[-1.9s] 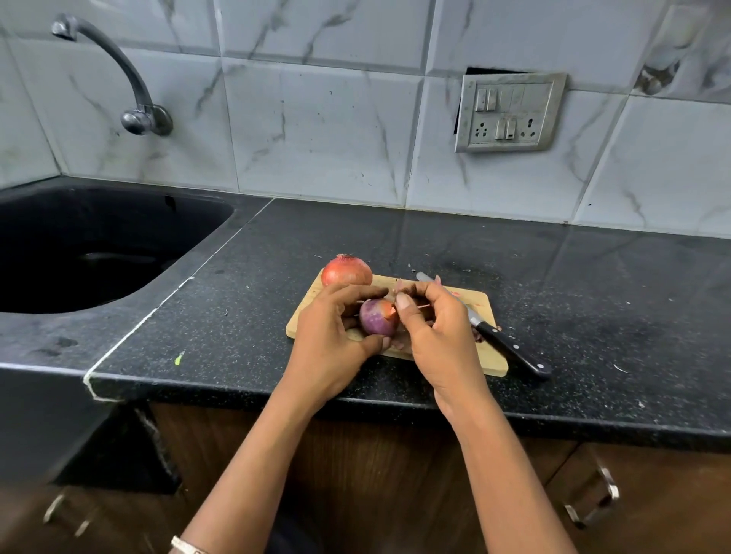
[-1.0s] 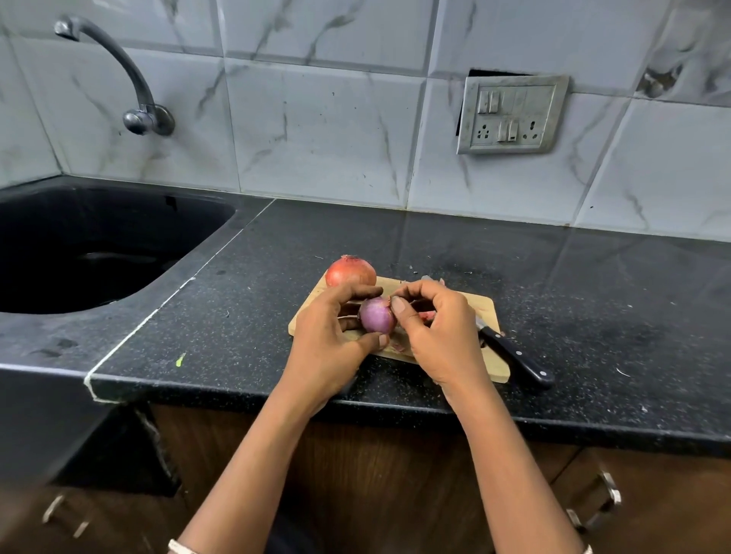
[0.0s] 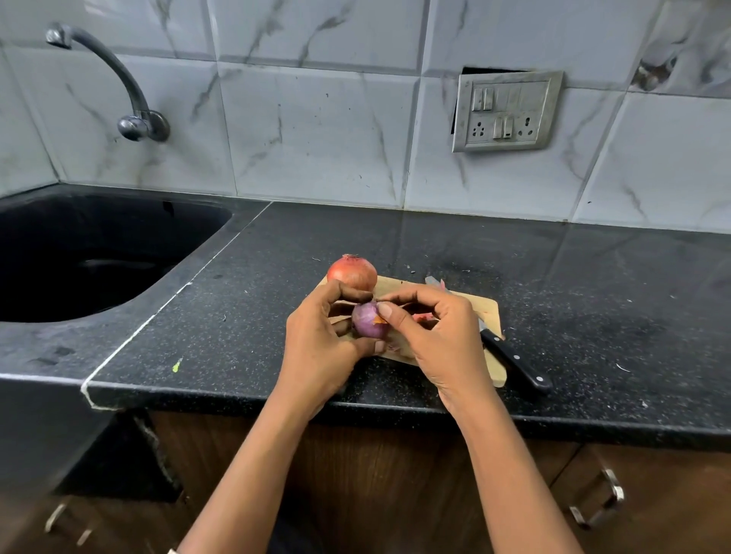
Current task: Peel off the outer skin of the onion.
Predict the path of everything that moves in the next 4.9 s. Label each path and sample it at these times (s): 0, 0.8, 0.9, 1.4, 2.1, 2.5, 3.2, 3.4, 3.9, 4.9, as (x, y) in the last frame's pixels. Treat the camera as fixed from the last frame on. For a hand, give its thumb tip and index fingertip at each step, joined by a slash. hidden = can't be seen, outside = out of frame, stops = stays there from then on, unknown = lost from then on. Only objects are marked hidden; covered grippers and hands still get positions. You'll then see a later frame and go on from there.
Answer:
left hand: (383, 351)/(366, 302) (391, 352)/(367, 304) (390, 349)/(365, 303) (384, 340)/(363, 296) (382, 340)/(365, 296) (381, 341)/(368, 296) (378, 337)/(363, 293) (376, 332)/(357, 293) (381, 329)/(361, 293) (382, 329)/(364, 290)
right hand: (383, 305)/(382, 301) (403, 304)/(400, 301) (405, 306)/(402, 303) (405, 305)/(400, 295) (396, 303)/(387, 293) (389, 307)/(382, 289) (397, 301)/(389, 300) (394, 301)/(385, 298) (398, 300)/(394, 294) (387, 310)/(388, 313)

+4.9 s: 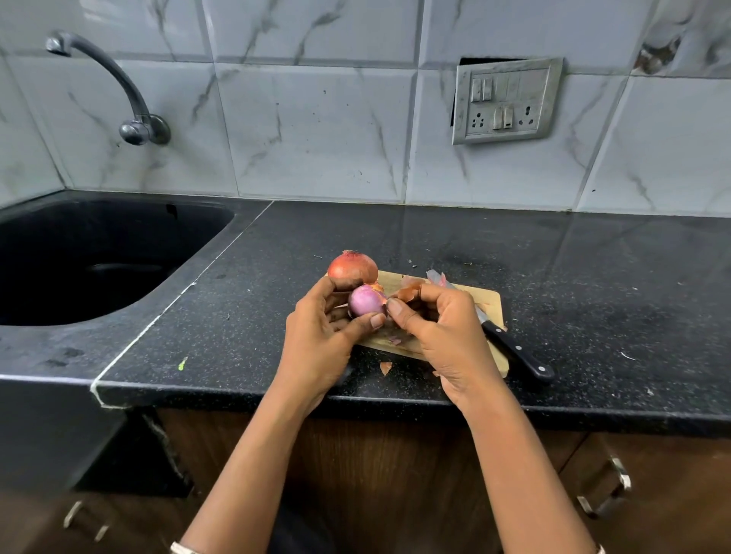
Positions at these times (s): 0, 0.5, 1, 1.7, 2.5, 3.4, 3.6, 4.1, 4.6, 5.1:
black-handled kitchen knife: (488, 326) (488, 326) (488, 326) (488, 326) (488, 326) (474, 296) (444, 323) (433, 337) (411, 322) (408, 319)
left hand: (383, 324)/(364, 285) (386, 330)/(370, 283) (370, 301)/(367, 270) (379, 315)/(375, 277) (364, 313)/(365, 278) (391, 317)/(378, 280) (389, 318)/(380, 282) (391, 319)/(384, 283) (389, 325)/(387, 286) (388, 330)/(387, 288)
right hand: (387, 304)/(389, 308) (404, 301)/(400, 286) (379, 307)/(395, 251) (393, 298)/(390, 296) (420, 292)/(405, 276) (481, 292)/(483, 289) (440, 312)/(439, 293) (434, 332)/(426, 294) (418, 329)/(413, 291) (415, 333)/(414, 286)

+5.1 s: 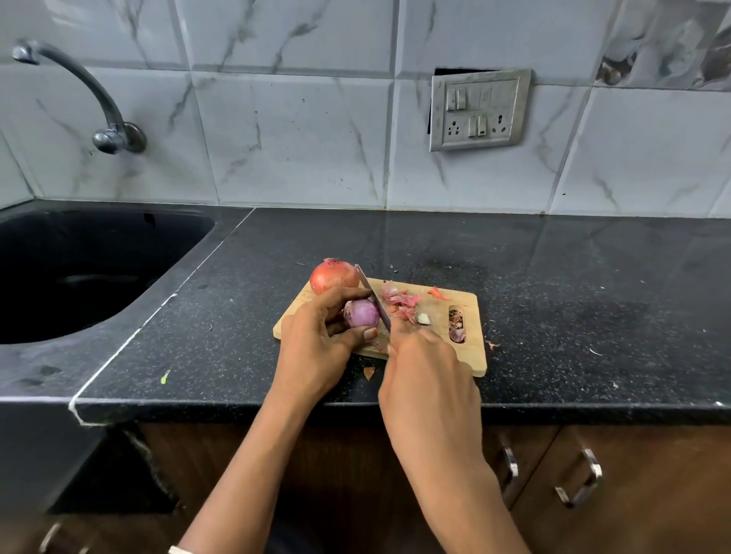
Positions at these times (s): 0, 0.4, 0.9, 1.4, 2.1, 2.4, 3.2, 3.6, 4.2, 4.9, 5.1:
black-handled kitchen knife: (387, 326) (386, 327) (393, 339) (396, 346) (450, 317) (463, 307) (454, 318) stops
left hand: (370, 336)/(368, 294) (368, 336)/(368, 294) (370, 342)/(371, 298) (377, 338)/(377, 293) (378, 341)/(360, 296) (385, 343)/(373, 301) (378, 345)/(357, 292) (380, 347)/(356, 300) (381, 352)/(356, 309) (382, 348)/(355, 304) (377, 342)/(352, 297)
right hand: (396, 338)/(393, 293) (397, 344)/(396, 295) (405, 357)/(404, 301) (416, 367)/(407, 326) (452, 318)/(442, 303) (467, 305)/(463, 293) (372, 317)/(371, 305) (375, 314)/(372, 313) (377, 311)/(373, 315) (411, 292)/(410, 290) (414, 304)/(413, 282)

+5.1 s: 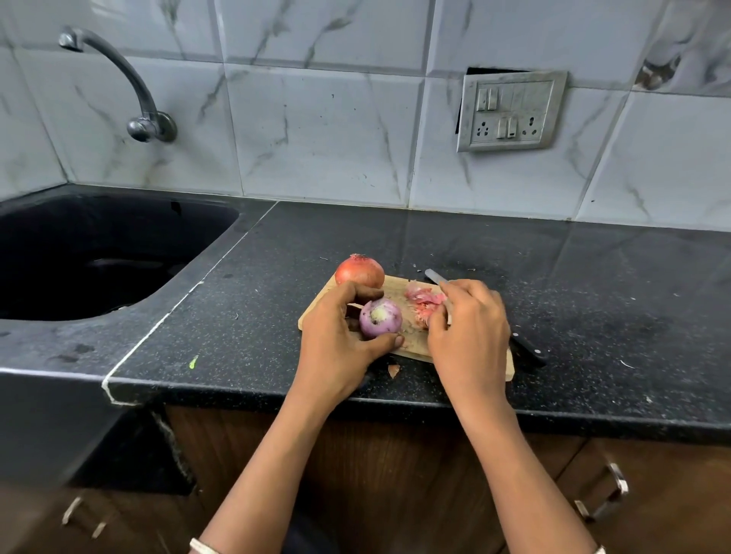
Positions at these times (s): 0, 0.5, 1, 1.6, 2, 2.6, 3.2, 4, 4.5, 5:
small purple onion: (380, 319) (385, 318) (389, 320) (393, 328) (393, 319) (390, 305) (398, 315) (395, 303) (344, 268) (321, 255)
left hand: (403, 341)/(379, 294) (396, 342)/(383, 286) (398, 343)/(376, 293) (411, 354)/(379, 299) (402, 352)/(376, 303) (392, 326)/(378, 284) (398, 331)/(385, 304) (385, 302)/(388, 283) (357, 290)/(338, 267) (317, 267)/(315, 257)
right hand: (441, 304)/(440, 282) (384, 302)/(391, 285) (377, 309)/(385, 305) (385, 302)/(401, 312) (382, 308)/(398, 311) (392, 301)/(396, 291) (394, 300)/(399, 304) (409, 263)/(405, 316) (408, 246)/(409, 265) (348, 286)/(371, 256)

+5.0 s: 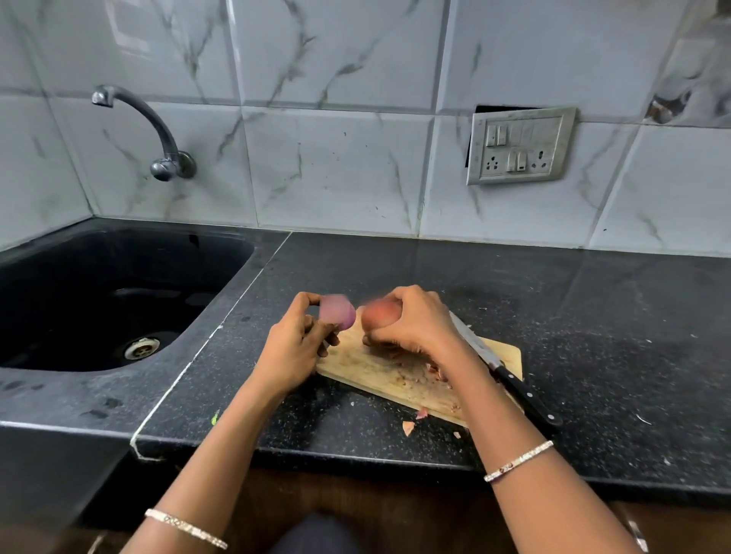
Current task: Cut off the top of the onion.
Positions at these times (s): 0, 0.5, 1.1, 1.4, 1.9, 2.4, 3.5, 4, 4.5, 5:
small purple onion: (336, 312) (367, 323) (355, 330) stops
large red onion: (383, 315) (429, 332) (427, 355) (420, 349) (419, 348) (427, 355) (408, 347) (399, 359) (412, 352) (415, 350)
black-handled kitchen knife: (497, 368) (497, 368) (497, 368) (497, 368) (497, 368) (499, 360) (480, 375) (489, 376) (468, 389) (471, 390)
left hand: (331, 317)/(329, 306) (378, 329)/(359, 312) (350, 321)/(355, 307) (378, 322)/(380, 314) (438, 369)/(403, 327) (436, 381)/(424, 327) (428, 372)/(407, 321) (415, 386)/(403, 319) (427, 382)/(416, 322) (424, 377)/(416, 310)
right hand: (362, 335)/(383, 300) (397, 355)/(427, 302) (401, 383)/(421, 326) (399, 366)/(424, 326) (427, 318)/(419, 349) (514, 359)/(523, 346) (477, 393)/(475, 353) (484, 380)/(479, 372) (457, 394)/(453, 352) (463, 394)/(456, 355)

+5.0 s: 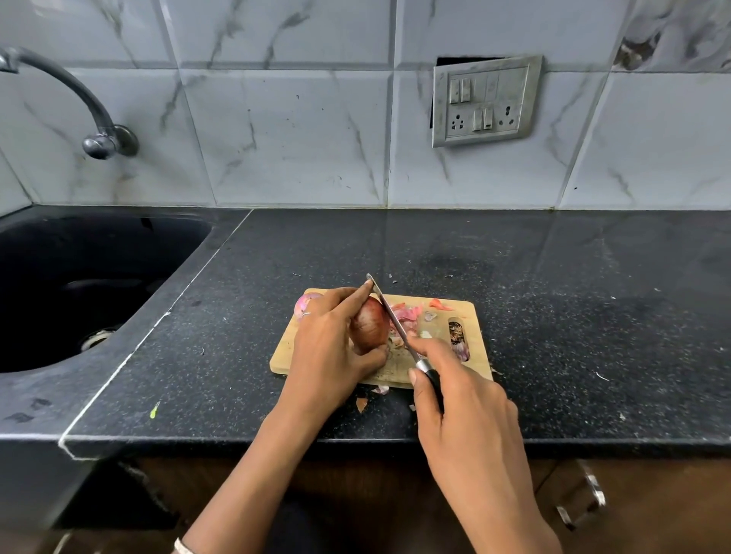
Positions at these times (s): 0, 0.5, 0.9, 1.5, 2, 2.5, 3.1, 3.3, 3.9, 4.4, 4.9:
large red onion: (367, 323) (370, 323) (371, 323) (371, 321) (365, 322) (347, 335) (365, 327) (365, 309) (338, 336) (333, 344) (329, 343)
black-handled kitchen knife: (420, 362) (418, 360) (414, 351) (422, 359) (425, 343) (411, 338) (447, 301) (438, 312) (395, 373) (382, 383) (355, 384)
left hand: (380, 351)/(369, 282) (383, 351)/(373, 279) (385, 353)/(375, 280) (386, 351)/(377, 281) (381, 352)/(369, 288) (368, 358)/(353, 298) (384, 348)/(363, 297) (389, 320)/(362, 274) (344, 348)/(338, 306) (352, 380)/(315, 325) (352, 380)/(329, 306)
right hand: (410, 366)/(405, 326) (407, 361)/(404, 321) (407, 351)/(401, 314) (415, 361)/(411, 323) (422, 344)/(419, 311) (394, 334)/(402, 342) (421, 301)/(422, 312) (415, 323)/(417, 321) (396, 367)/(387, 310) (384, 351)/(380, 310) (362, 361)/(349, 326)

